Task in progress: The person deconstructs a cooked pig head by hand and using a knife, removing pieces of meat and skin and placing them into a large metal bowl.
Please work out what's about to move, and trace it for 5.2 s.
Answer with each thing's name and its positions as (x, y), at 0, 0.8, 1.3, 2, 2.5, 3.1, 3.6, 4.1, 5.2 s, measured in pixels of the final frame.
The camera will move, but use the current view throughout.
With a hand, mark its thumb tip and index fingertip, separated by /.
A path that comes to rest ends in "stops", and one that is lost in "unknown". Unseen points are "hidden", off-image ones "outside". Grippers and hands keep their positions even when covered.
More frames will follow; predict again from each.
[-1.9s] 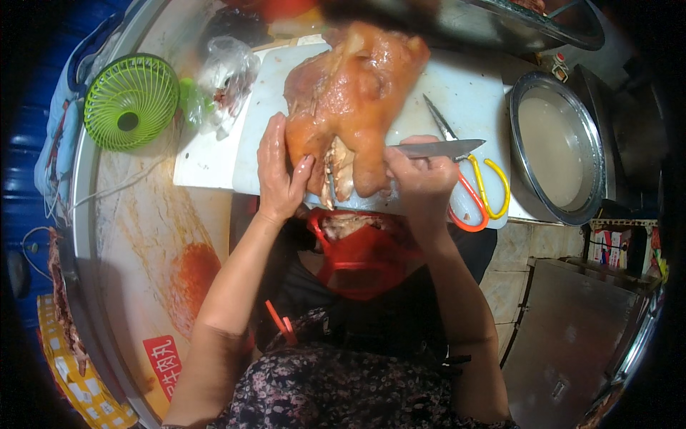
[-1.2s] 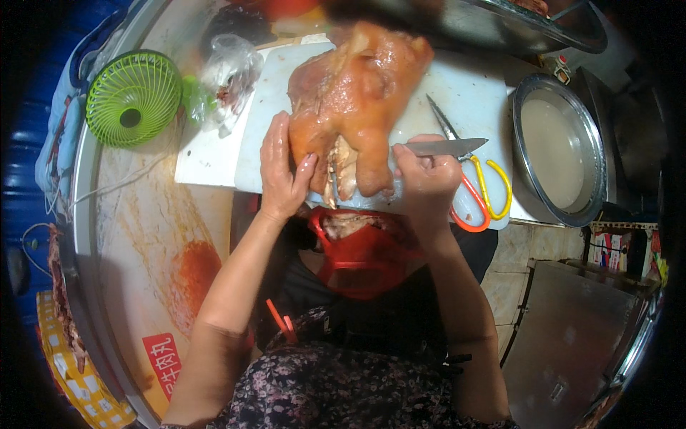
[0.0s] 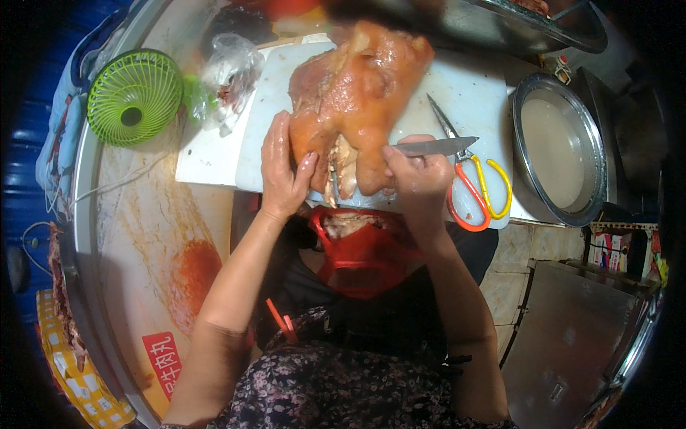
small pointed steel knife: (431, 148) (516, 159) (403, 160) (395, 160) (393, 168) (443, 147) (423, 149) (473, 151) hidden
right hand: (390, 149)/(397, 149) (469, 144)/(486, 139) (390, 188)/(390, 137) (395, 190)/(386, 123) (396, 196)/(384, 135) (401, 156)/(410, 147) (388, 150)/(399, 145) (433, 143)/(444, 141) (399, 179)/(368, 140)

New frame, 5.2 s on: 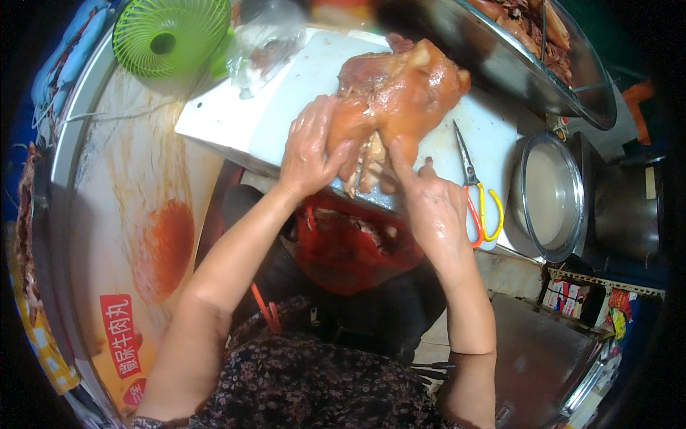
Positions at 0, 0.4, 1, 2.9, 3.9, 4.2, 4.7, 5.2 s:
small pointed steel knife: hidden hidden (427, 131) (437, 140) (429, 139) (429, 139) (407, 145) (419, 141)
left hand: (345, 142)/(332, 98) (350, 143)/(334, 98) (359, 144)/(339, 96) stops
right hand: (416, 188)/(399, 145) (412, 192)/(397, 143) (406, 142)/(411, 132) (407, 137)/(419, 133) (401, 134)/(410, 130) (402, 133)/(410, 128) (390, 139)/(394, 130) (395, 134)/(401, 128)

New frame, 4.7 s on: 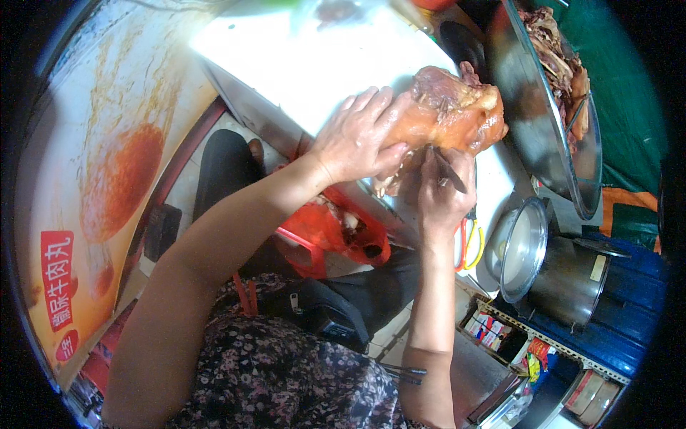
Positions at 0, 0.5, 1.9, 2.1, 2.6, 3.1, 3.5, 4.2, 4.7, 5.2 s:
small pointed steel knife: (448, 171) (459, 172) (456, 169) (467, 175) (455, 169) (459, 176) (449, 170) (456, 171) (476, 175) (463, 177)
right hand: (432, 157)/(444, 153) (439, 154)/(450, 154) (442, 154)/(451, 154) (446, 157)/(455, 158) (437, 156)/(448, 157) (440, 165)/(451, 158) (436, 161)/(445, 151) (439, 162)/(448, 158) (449, 162)/(456, 160) (439, 164)/(448, 160)

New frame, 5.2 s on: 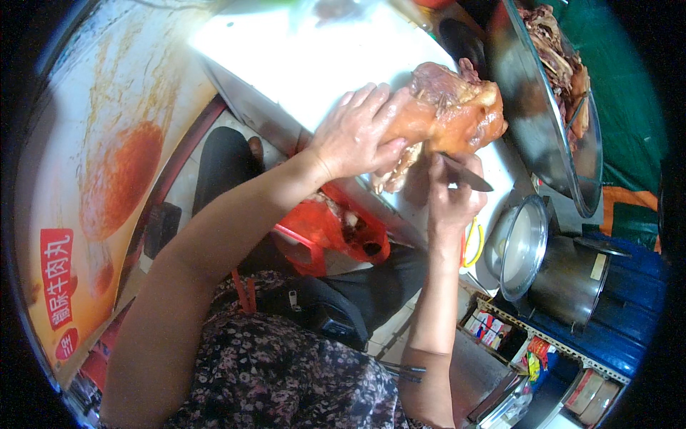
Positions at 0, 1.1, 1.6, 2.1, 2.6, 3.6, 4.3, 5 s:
small pointed steel knife: (462, 173) hidden hidden (450, 169) (458, 173) (440, 165) (455, 171) (460, 166)
right hand: (438, 159)/(447, 156) (442, 201)/(432, 155) (441, 203)/(434, 163) (433, 160)/(444, 158) (435, 161)/(443, 156) (430, 158)/(438, 150) (435, 161)/(443, 154) (441, 156)/(450, 152)

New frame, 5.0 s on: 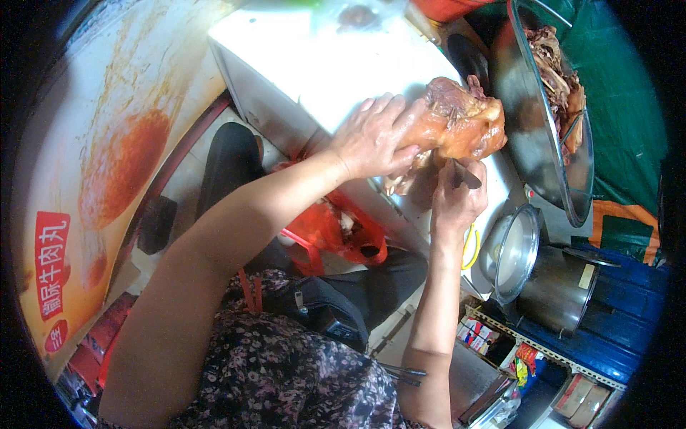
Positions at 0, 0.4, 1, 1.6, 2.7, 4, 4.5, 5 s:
small pointed steel knife: (464, 174) (461, 172) (451, 167) (462, 172) (467, 179) hidden hidden (482, 173)
right hand: (447, 164)/(455, 161) (446, 160)/(453, 154) (438, 156)/(447, 152) (444, 162)/(453, 159) (451, 166)/(458, 163) (454, 203)/(441, 159) (452, 213)/(446, 167) (453, 174)/(461, 166)

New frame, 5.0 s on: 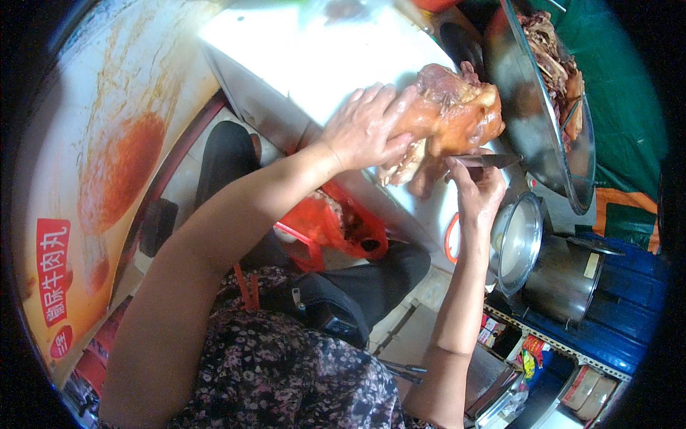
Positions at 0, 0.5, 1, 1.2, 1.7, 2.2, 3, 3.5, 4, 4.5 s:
small pointed steel knife: (480, 161) (473, 149) (473, 149) (466, 150) (471, 149) (469, 151) (467, 151) (472, 153) (481, 158) (469, 156)

